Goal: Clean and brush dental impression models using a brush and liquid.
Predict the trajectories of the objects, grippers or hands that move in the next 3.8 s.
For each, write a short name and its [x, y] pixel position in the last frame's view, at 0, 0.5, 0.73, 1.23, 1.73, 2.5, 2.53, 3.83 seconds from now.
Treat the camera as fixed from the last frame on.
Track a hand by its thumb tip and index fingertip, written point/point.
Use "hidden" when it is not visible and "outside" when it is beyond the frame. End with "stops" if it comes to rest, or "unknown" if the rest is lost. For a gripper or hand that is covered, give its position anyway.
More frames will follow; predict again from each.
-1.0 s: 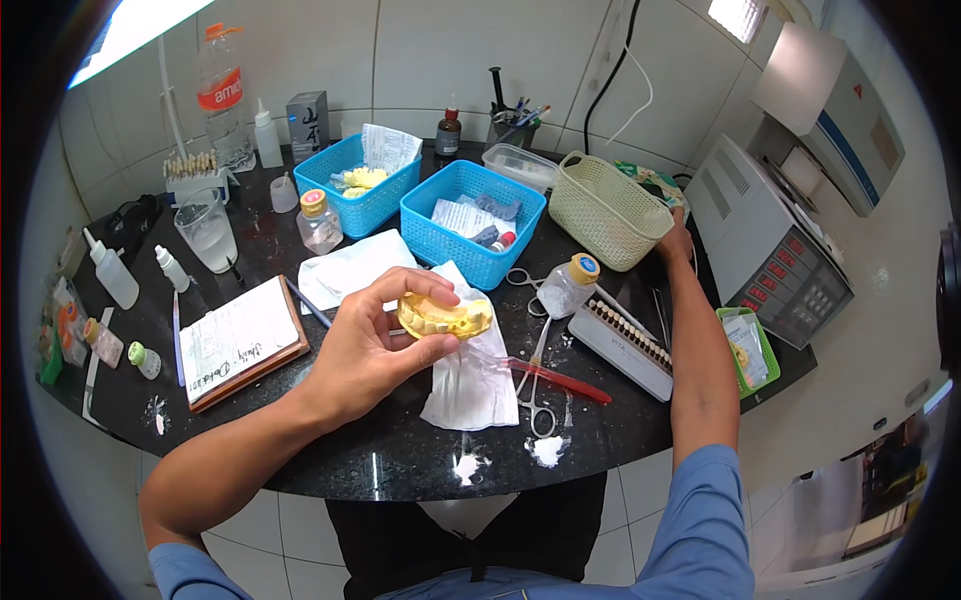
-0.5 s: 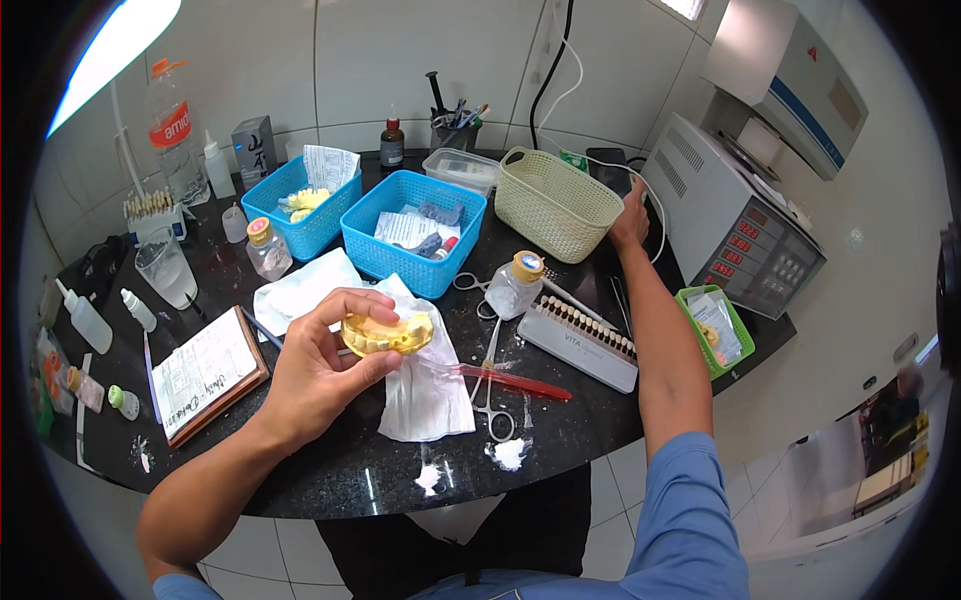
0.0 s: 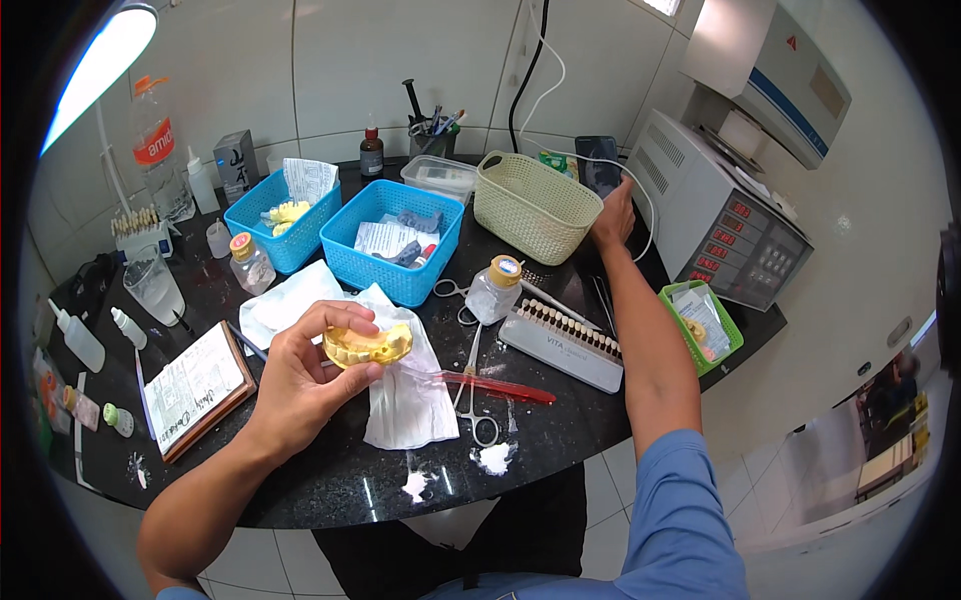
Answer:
yellow dental model: [368, 343] [366, 345] [364, 343] [366, 345] [363, 332] [368, 326] [368, 325] [398, 331]
red toothbrush: [495, 385] [495, 385] [495, 385] [495, 385] [495, 385] [482, 343] [492, 331] [546, 348]
left hand: [381, 374]/[375, 334] [378, 374]/[372, 336] [378, 373]/[372, 334] [377, 375]/[373, 337] [377, 362]/[370, 311] [380, 361]/[373, 317] [381, 359]/[373, 316] [399, 355]/[386, 335]
right hand: [581, 192]/[624, 177] [577, 190]/[623, 176] [578, 191]/[622, 176] [579, 211]/[604, 211] [627, 132]/[644, 125] [516, 365]/[503, 346] [527, 361]/[512, 341] [580, 344]/[562, 331]

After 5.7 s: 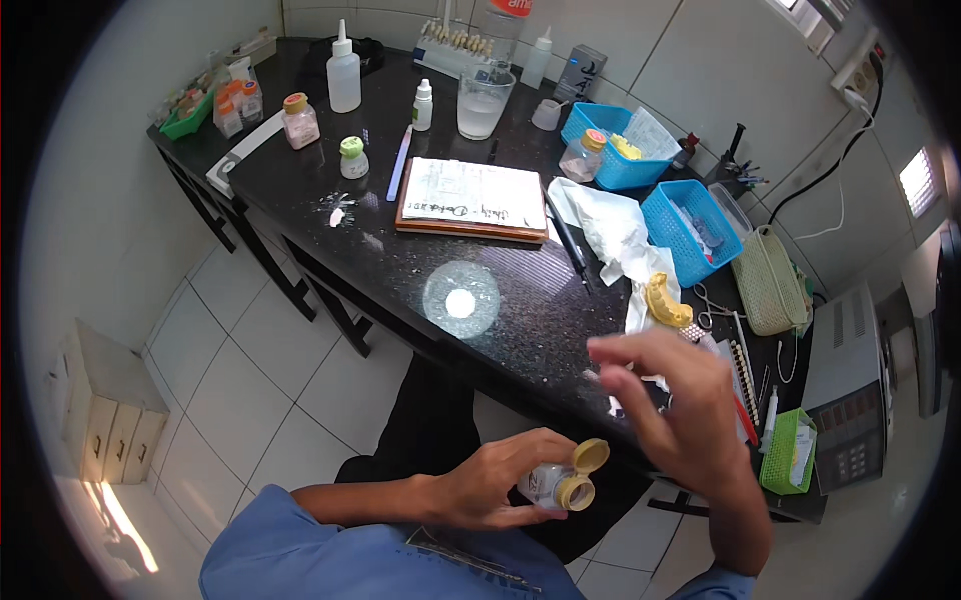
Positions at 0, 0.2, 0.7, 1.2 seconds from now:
clear bottle with yellow flip cap and blue sticker: [554, 484] [532, 476] [480, 452] [497, 468]
left hand: [562, 518]/[581, 460] [539, 516]/[550, 454] [489, 481]/[480, 429] [496, 491]/[511, 439]
right hand: [605, 374]/[603, 347] [463, 185]/[475, 185] [406, 138]/[412, 128] [590, 55]/[602, 32]

